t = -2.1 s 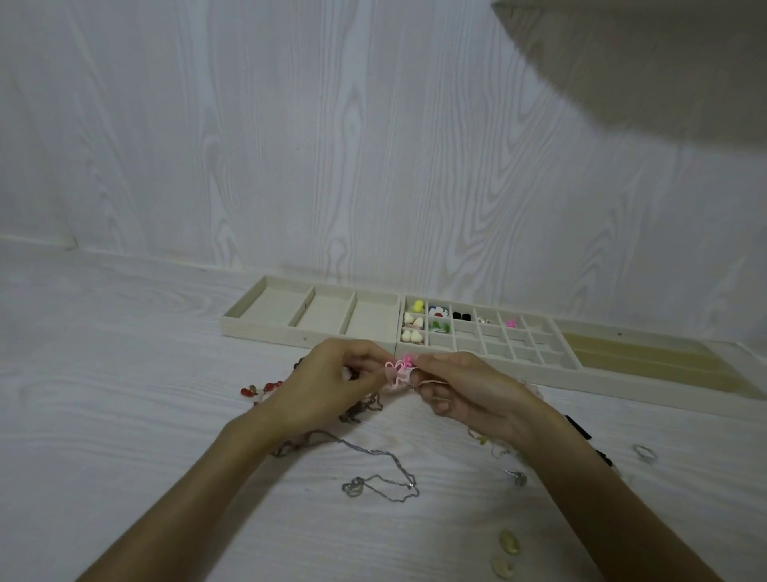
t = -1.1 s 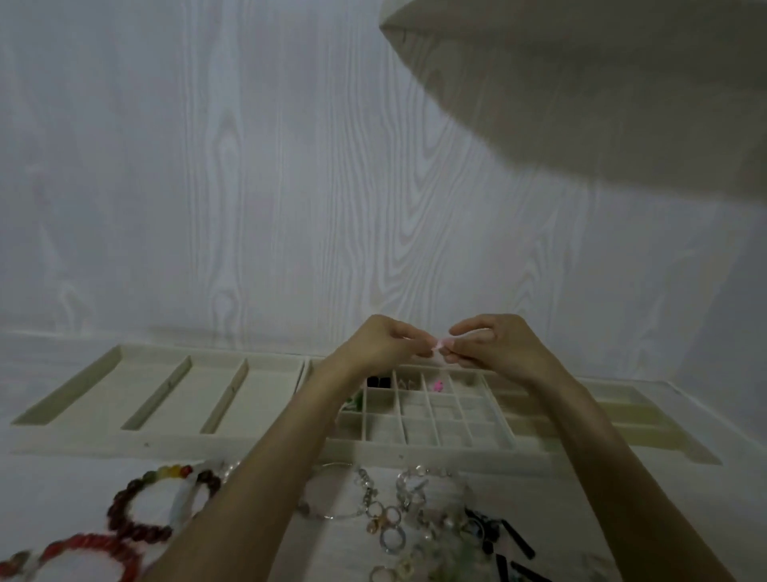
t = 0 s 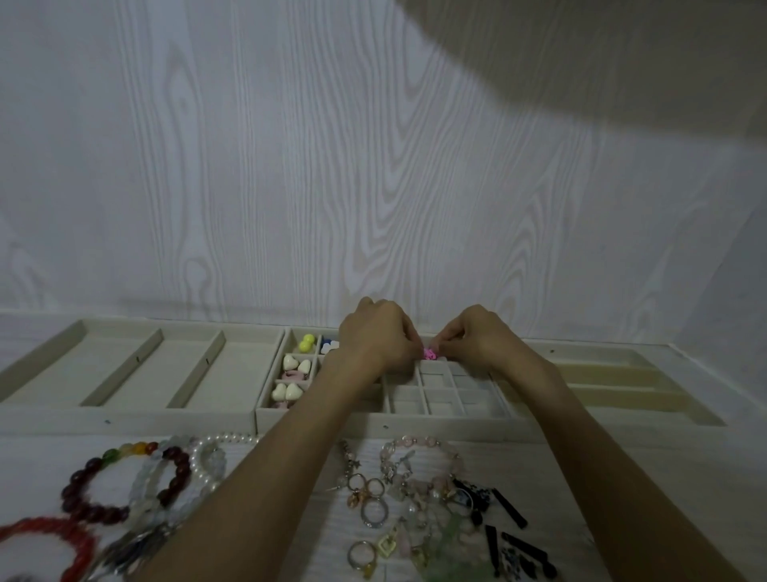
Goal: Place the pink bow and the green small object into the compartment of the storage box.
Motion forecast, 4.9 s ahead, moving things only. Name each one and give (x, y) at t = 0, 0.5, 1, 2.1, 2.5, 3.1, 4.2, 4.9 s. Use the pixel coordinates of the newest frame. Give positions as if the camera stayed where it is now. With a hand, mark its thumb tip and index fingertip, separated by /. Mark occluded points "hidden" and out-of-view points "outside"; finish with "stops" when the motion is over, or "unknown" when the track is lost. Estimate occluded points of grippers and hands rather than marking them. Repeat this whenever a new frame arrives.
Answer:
pale green earring: (446, 552) (446, 552) (446, 552) (446, 552) (446, 552) (446, 552) (421, 478) (357, 309)
left hand: (425, 340)/(418, 339) (415, 330)/(435, 341) (421, 336)/(431, 336) (419, 307)/(435, 310) (364, 402)/(386, 408) (399, 522)/(440, 521) (425, 517)/(432, 517) (347, 275)/(332, 284)
right hand: (432, 343)/(429, 346) (469, 318)/(430, 333) (459, 333)/(428, 339) (505, 301)/(451, 308) (523, 409)/(496, 420) outside/(433, 544) (453, 489)/(442, 500) (386, 328)/(377, 305)

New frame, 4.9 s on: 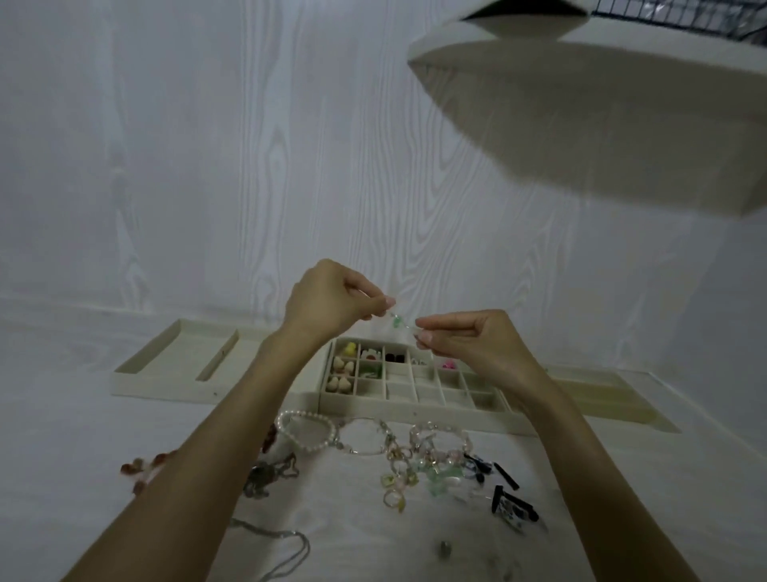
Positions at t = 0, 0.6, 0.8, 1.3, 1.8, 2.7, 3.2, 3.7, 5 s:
pale green earring: (400, 323) (399, 362) (397, 365) (396, 369) stops
pale green earring: (442, 482) (442, 482) (442, 482) (442, 482) (442, 482) (442, 482) (442, 482) (437, 475) (403, 345)
left hand: (396, 298)/(384, 303) (400, 337)/(388, 338) (403, 344)/(388, 346) (393, 366)/(391, 360) (393, 363)/(390, 358) (355, 362)/(396, 364) (395, 345)/(410, 343) (405, 405)/(419, 404) (398, 350)/(400, 348)
right hand: (424, 336)/(418, 320) (415, 365)/(411, 368) (408, 367)/(404, 366) (402, 373)/(401, 373) (402, 374)/(403, 373) (436, 377)/(393, 376) (436, 401)/(415, 398) (452, 477)/(434, 468) (422, 340)/(408, 334)

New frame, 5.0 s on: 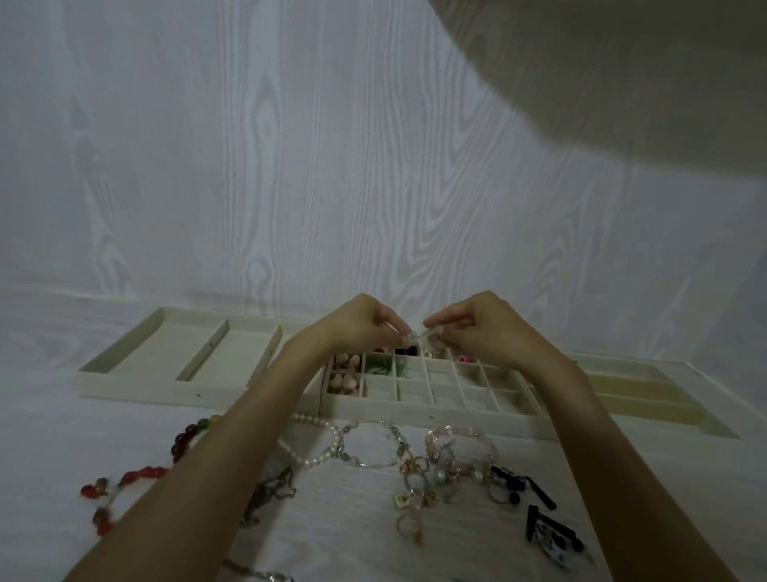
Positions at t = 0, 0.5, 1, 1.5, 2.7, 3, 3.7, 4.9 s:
pale green earring: (417, 336) (418, 359) (405, 367) (406, 368) stops
translucent pink drop earring: (416, 498) (416, 498) (416, 498) (416, 498) (416, 498) (416, 498) (429, 474) (447, 439)
left hand: (411, 342)/(413, 339) (409, 364)/(415, 352) (383, 339)/(396, 331) (374, 348)/(402, 355) (371, 346)/(419, 359) (381, 327)/(409, 322) (408, 441)/(417, 439) (433, 439)/(458, 430)
right hand: (439, 331)/(423, 323) (436, 338)/(433, 339) (409, 354)/(411, 352) (432, 358)/(409, 363) (450, 357)/(406, 370) (442, 340)/(411, 350) (434, 480)/(420, 474) (460, 426)/(447, 427)

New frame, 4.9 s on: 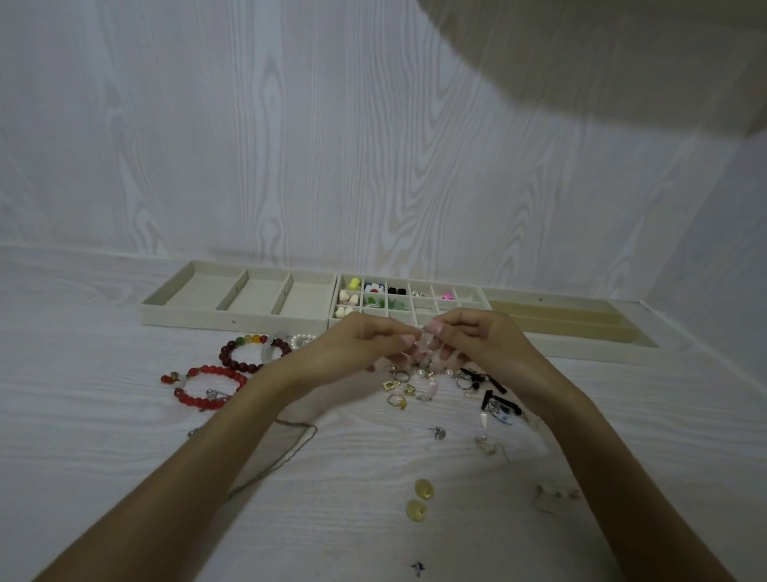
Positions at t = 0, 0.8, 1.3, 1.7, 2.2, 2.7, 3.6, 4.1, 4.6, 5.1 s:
translucent pink drop earring: (423, 344) (451, 283) (448, 302) stops
translucent pink drop earring: (428, 392) (428, 392) (428, 392) (428, 392) (428, 392) (428, 392) (438, 389) (440, 354) (464, 241) (458, 289)
left hand: (411, 339)/(429, 333) (455, 281)/(442, 280) (447, 304)/(439, 303) (449, 305)/(439, 300) (437, 290)/(449, 307) (441, 297)/(447, 312) (414, 333)/(430, 334) (434, 339)/(444, 361) (455, 247)/(454, 249) (456, 291)/(449, 289)
right hand: (429, 327)/(421, 331) (457, 273)/(454, 273) (448, 293)/(458, 304) (453, 283)/(460, 297) (481, 287)/(442, 297) (474, 292)/(442, 302) (439, 394)/(425, 380) (450, 357)/(445, 353) (478, 240)/(470, 242) (466, 275)/(461, 277)

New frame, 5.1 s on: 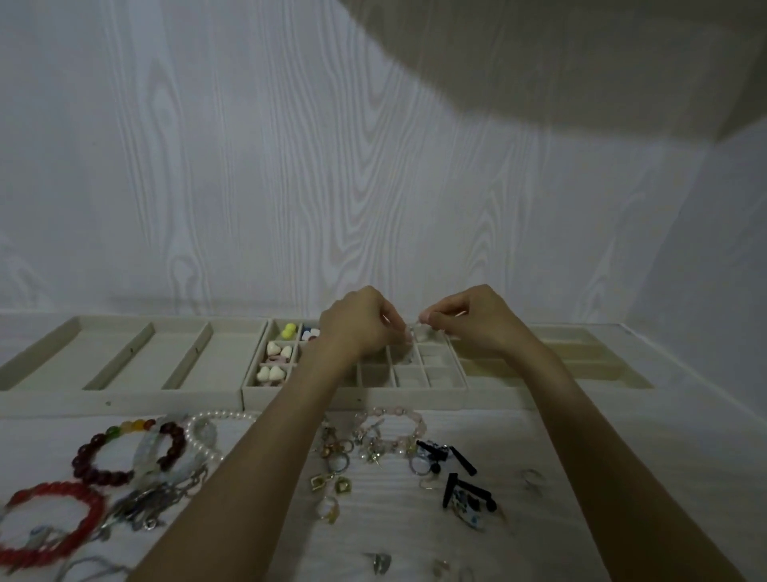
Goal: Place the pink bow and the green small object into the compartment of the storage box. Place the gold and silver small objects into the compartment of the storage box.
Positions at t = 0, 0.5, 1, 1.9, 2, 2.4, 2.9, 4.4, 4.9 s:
translucent pink drop earring: (415, 329) (406, 338) (403, 355) stops
round gold and black earring: hidden hidden hidden hidden hidden hidden hidden outside (359, 564)
left hand: (412, 332)/(404, 329) (399, 333)/(404, 333) (372, 332)/(391, 339) (389, 345)/(411, 353) (387, 347)/(405, 355) (384, 350)/(411, 356) (391, 350)/(403, 346) outside outside
right hand: (422, 313)/(417, 314) (409, 331)/(410, 332) (411, 333)/(398, 335) (442, 340)/(406, 350) (440, 340)/(406, 350) (441, 345)/(396, 350) (438, 338)/(398, 341) outside (460, 573)/(436, 577)

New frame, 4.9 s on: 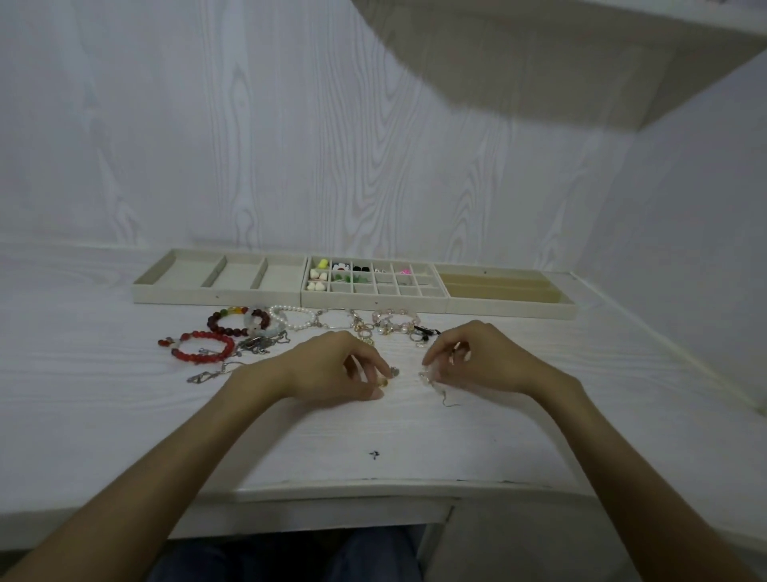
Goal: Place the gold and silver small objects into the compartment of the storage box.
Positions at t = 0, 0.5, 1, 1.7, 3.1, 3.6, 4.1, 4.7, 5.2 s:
round gold and black earring: (380, 382) (369, 385) (372, 381) (373, 317) (370, 237) (386, 254) (384, 273) (379, 282) (376, 280)
left hand: (383, 393)/(396, 376) (373, 382)/(370, 379) (378, 378)/(380, 378) (372, 316)/(378, 327) (369, 233)/(372, 228) (320, 279)/(317, 258) (322, 285)/(312, 268) (323, 284)/(315, 264) (323, 270)/(318, 247)
right hand: (437, 372)/(424, 369) (380, 379)/(380, 377) (397, 368)/(386, 370) (378, 313)/(370, 303) (374, 234)/(373, 234) (388, 250)/(387, 250) (383, 269)/(383, 271) (377, 275)/(375, 278) (384, 263)/(383, 267)

